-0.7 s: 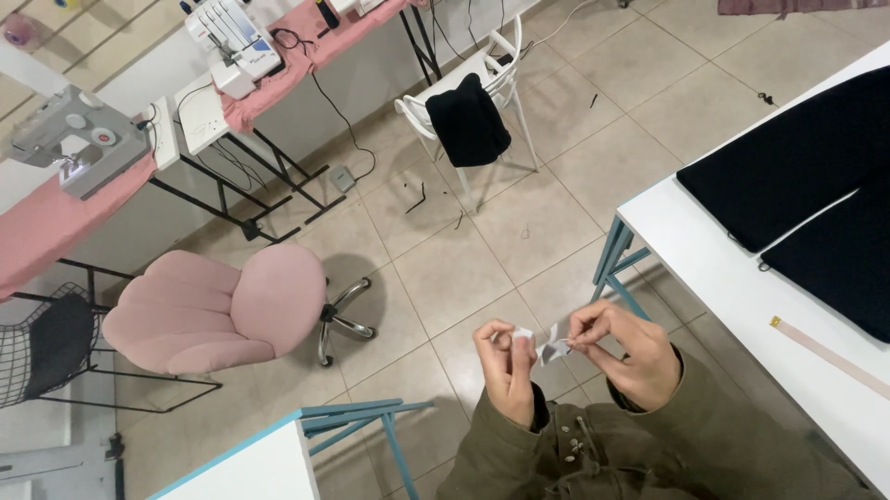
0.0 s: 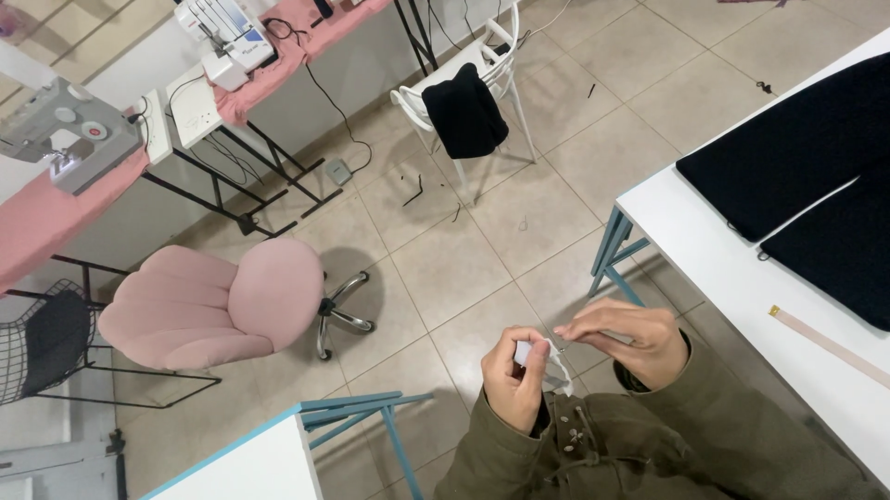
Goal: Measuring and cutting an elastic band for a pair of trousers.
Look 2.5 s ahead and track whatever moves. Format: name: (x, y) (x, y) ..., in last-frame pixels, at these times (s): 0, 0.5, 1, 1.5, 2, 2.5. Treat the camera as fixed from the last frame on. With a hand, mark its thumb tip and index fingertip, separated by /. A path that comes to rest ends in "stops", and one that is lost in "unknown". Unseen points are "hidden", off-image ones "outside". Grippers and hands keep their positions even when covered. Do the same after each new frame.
white elastic band: (542, 360) (530, 353) (563, 368) (584, 379) (601, 378) (599, 359)
left hand: (544, 343)/(542, 344) (542, 356)/(540, 356) (557, 360)/(555, 361) (577, 375)/(584, 380) (601, 367)/(601, 379) (595, 359)/(593, 341)
right hand: (579, 343)/(569, 332) (571, 348)/(562, 339) (588, 364)/(582, 353) (610, 373)/(604, 362) (612, 371)/(610, 364) (669, 350)/(668, 346)

